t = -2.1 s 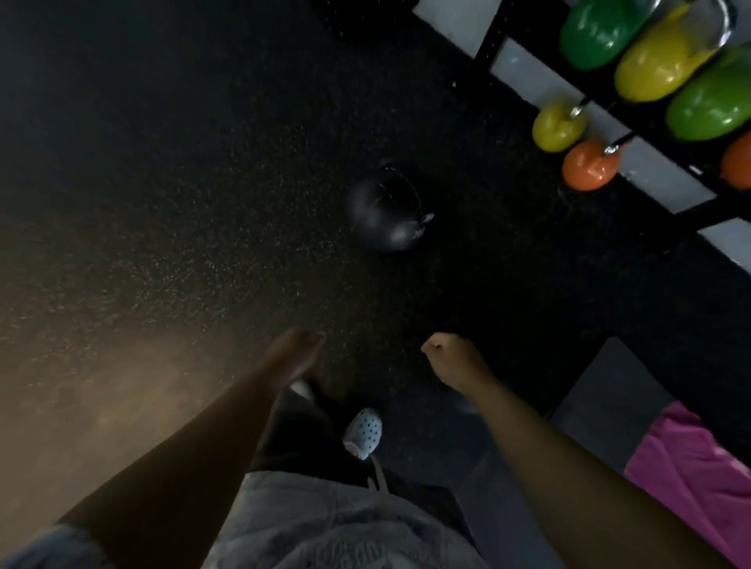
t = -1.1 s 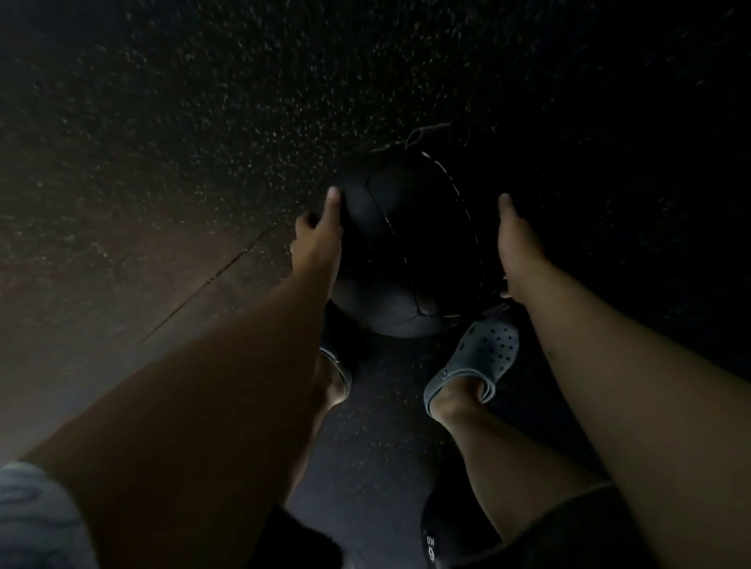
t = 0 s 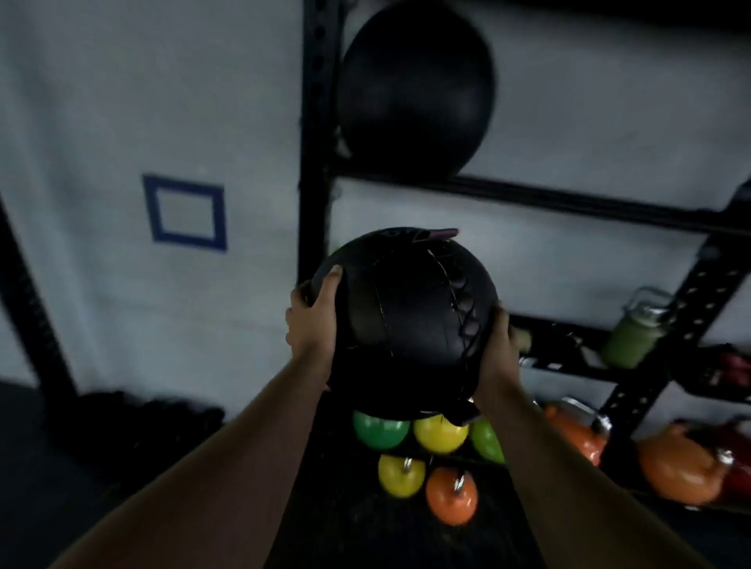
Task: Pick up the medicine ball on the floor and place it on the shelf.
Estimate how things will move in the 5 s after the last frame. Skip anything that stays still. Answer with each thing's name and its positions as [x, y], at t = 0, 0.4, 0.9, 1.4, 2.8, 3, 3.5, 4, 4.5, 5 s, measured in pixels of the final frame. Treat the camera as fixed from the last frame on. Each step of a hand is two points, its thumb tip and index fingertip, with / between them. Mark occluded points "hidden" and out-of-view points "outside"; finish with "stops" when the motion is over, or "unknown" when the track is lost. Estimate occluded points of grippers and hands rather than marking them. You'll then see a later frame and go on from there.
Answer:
black 2KG medicine ball with laces and purple tab: [404, 324] [601, 163] [612, 104] [587, 121] [633, 121] stops
left hand: [341, 259]/[326, 273] [536, 90]/[484, 115] [561, 53]/[519, 75] [563, 85]/[538, 78] outside outside outside outside outside outside
right hand: [502, 296]/[487, 303] [737, 135]/[697, 152] [713, 82]/[689, 97] [628, 89]/[633, 82] outside outside outside outside outside outside

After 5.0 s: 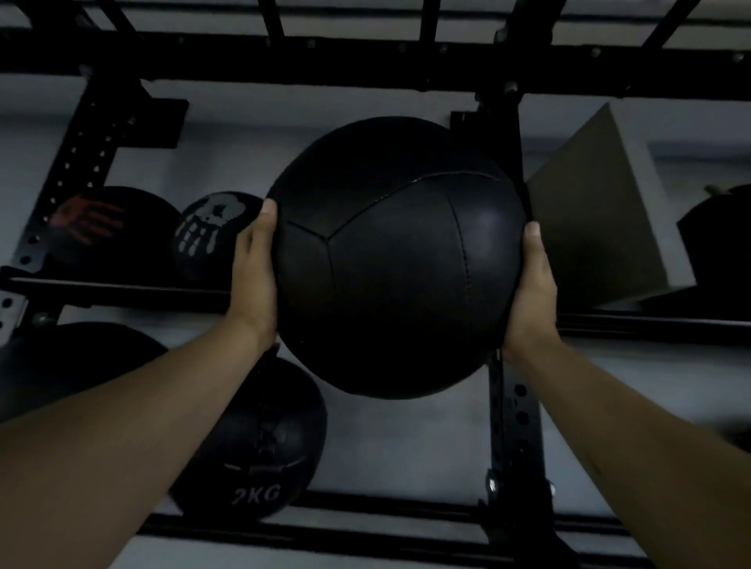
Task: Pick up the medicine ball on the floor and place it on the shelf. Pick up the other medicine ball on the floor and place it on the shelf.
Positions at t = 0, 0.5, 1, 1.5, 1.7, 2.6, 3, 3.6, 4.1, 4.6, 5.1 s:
large black stitched medicine ball: [397, 258] [394, 417] [413, 444] [415, 436] [415, 437] hidden hidden hidden hidden hidden hidden
left hand: [275, 210]/[299, 217] [281, 365]/[301, 368] [363, 363]/[364, 359] [377, 357]/[377, 357] [379, 357]/[376, 351] unknown
right hand: [524, 230]/[501, 233] [515, 367]/[498, 364] [479, 377]/[477, 367] [463, 369]/[457, 363] [464, 366]/[456, 361] unknown

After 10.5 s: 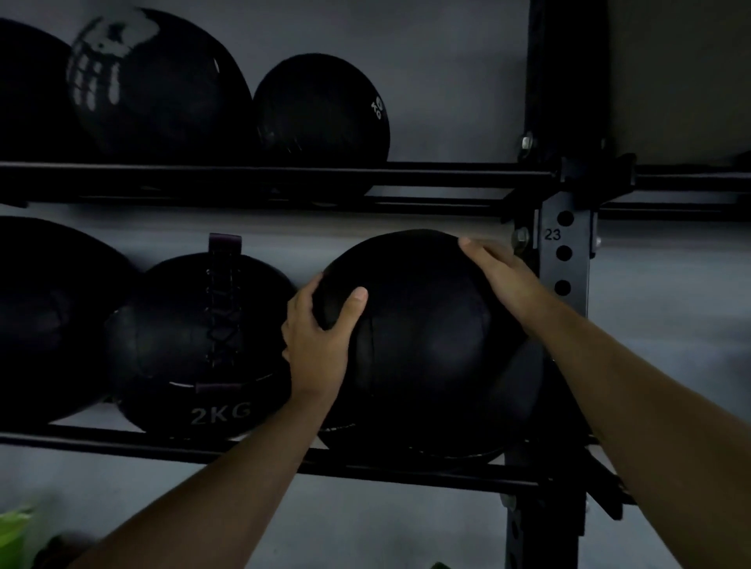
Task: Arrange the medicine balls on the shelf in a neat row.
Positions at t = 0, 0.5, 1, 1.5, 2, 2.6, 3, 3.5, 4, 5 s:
black 2KG medicine ball with laces and purple tab: [202, 345] [202, 345] [202, 345] [202, 345] [202, 345] [140, 343] [177, 344] [187, 347] [180, 345] [214, 341]
large black stitched medicine ball: [425, 348] [421, 351] [405, 350] [414, 349] [402, 351] [293, 334] stops
left hand: [355, 289]/[327, 274] [349, 257]/[330, 270] [316, 279]/[325, 283] [342, 256]/[321, 271] [313, 266]/[305, 278] [127, 288]/[146, 279] [139, 270]/[135, 287] [142, 270]/[136, 281] [132, 304]/[144, 269] [182, 254]/[192, 245]
right hand: [459, 236]/[455, 243] [478, 239]/[479, 248] [445, 274]/[471, 249] [453, 247]/[475, 240] [435, 256]/[467, 240] [137, 324]/[219, 268] [200, 275]/[239, 245] [153, 294]/[199, 252] [165, 290]/[209, 259] [204, 251]/[247, 249]

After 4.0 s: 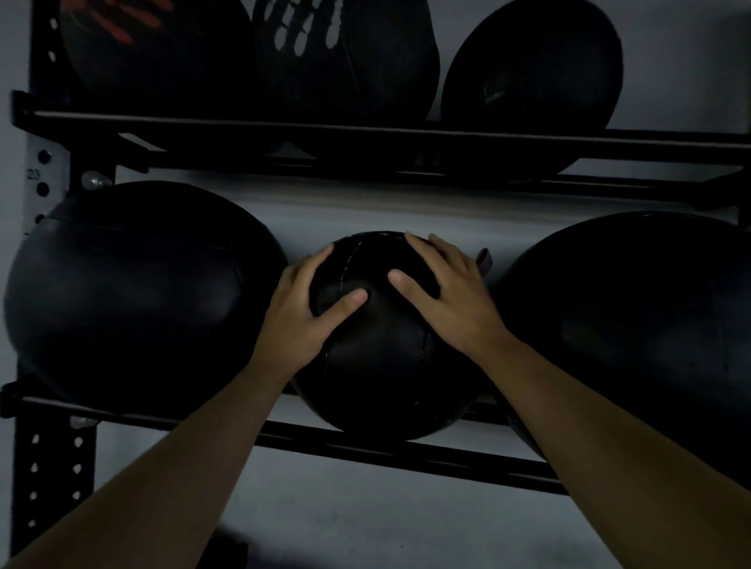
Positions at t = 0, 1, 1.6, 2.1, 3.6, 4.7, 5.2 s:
black 2KG medicine ball with laces and purple tab: [385, 337] [389, 331] [390, 340] [397, 342] [410, 314] stops
left hand: [359, 290]/[333, 247] [392, 233]/[368, 223] [376, 267]/[367, 233] [307, 252]/[307, 214] [131, 127]/[134, 112] outside [550, 6]/outside
right hand: [390, 275]/[404, 239] [406, 231]/[425, 229] [415, 257]/[424, 237] [387, 247]/[400, 233] [239, 86]/[280, 88] outside/[597, 21] outside/[592, 18]

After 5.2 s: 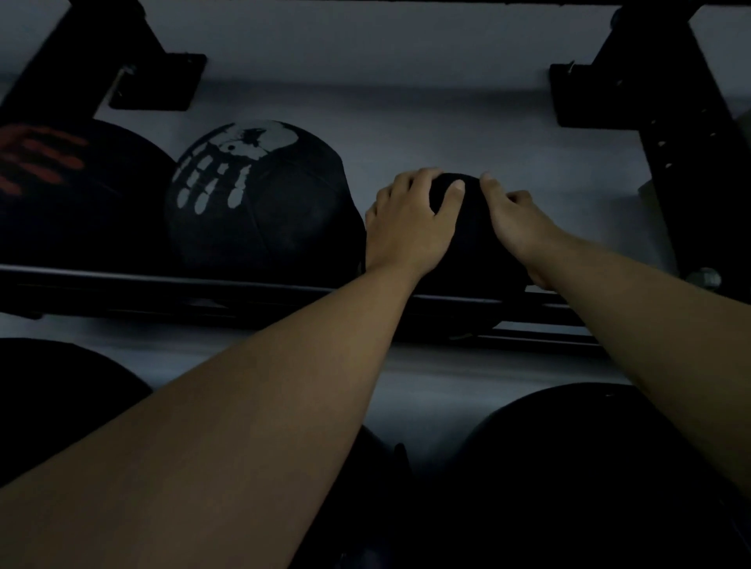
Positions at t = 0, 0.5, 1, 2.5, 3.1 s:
small black ribbed rubber medicine ball: [455, 246] [451, 253] [490, 231] stops
left hand: [456, 184]/[440, 172] [422, 165]/[410, 154] [201, 139]/[213, 134] [23, 136]/[36, 135] [17, 136]/[25, 130]
right hand: [485, 169]/[502, 195] [437, 154]/[457, 162] [212, 141]/[238, 118] [38, 131]/[88, 112] [33, 138]/[86, 114]

